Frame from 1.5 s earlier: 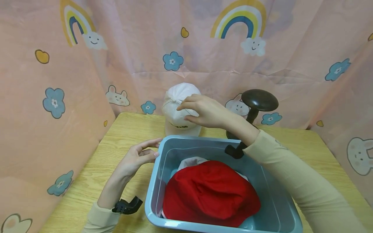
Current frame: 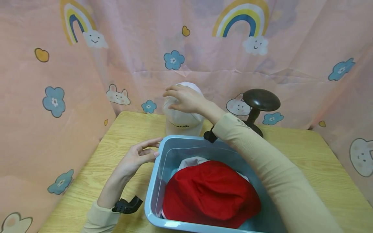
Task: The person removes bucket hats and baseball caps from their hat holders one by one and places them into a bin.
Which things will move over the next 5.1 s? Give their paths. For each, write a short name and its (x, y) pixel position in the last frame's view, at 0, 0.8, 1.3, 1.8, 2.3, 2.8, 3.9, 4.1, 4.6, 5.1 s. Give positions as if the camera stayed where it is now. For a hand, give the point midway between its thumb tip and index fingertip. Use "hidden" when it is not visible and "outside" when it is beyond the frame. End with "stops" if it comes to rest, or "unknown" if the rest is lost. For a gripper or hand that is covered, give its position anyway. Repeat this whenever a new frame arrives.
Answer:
white baseball cap: (184, 111) (184, 111) (183, 111) (182, 111) (182, 111) (179, 109) (176, 103) (176, 102) (180, 101) (184, 99)
right hand: (172, 102) (181, 100) (180, 100) (180, 99) (182, 97) (184, 88) (181, 77) (182, 76) (191, 71) (201, 68)

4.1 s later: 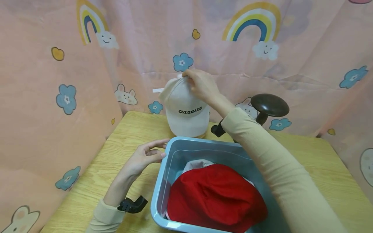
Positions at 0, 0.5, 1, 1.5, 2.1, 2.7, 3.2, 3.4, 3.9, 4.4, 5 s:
white baseball cap: (186, 104) (191, 102) (195, 101) (202, 99) (213, 97) (223, 106) (225, 118) (227, 123) (235, 139) (245, 160) (242, 178)
right hand: (192, 78) (201, 73) (211, 70) (221, 67) (235, 62) (248, 70) (255, 80) (257, 85) (268, 101) (279, 126) (269, 147)

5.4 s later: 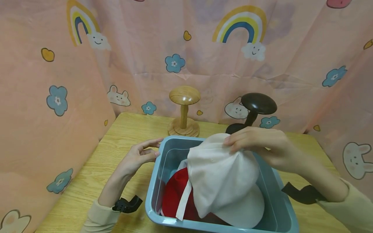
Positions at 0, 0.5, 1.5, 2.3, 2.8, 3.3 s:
white baseball cap: (225, 179) (221, 185) (213, 189) (210, 192) stops
right hand: (243, 149) (222, 155) (213, 181) (209, 186) (203, 189) (201, 191)

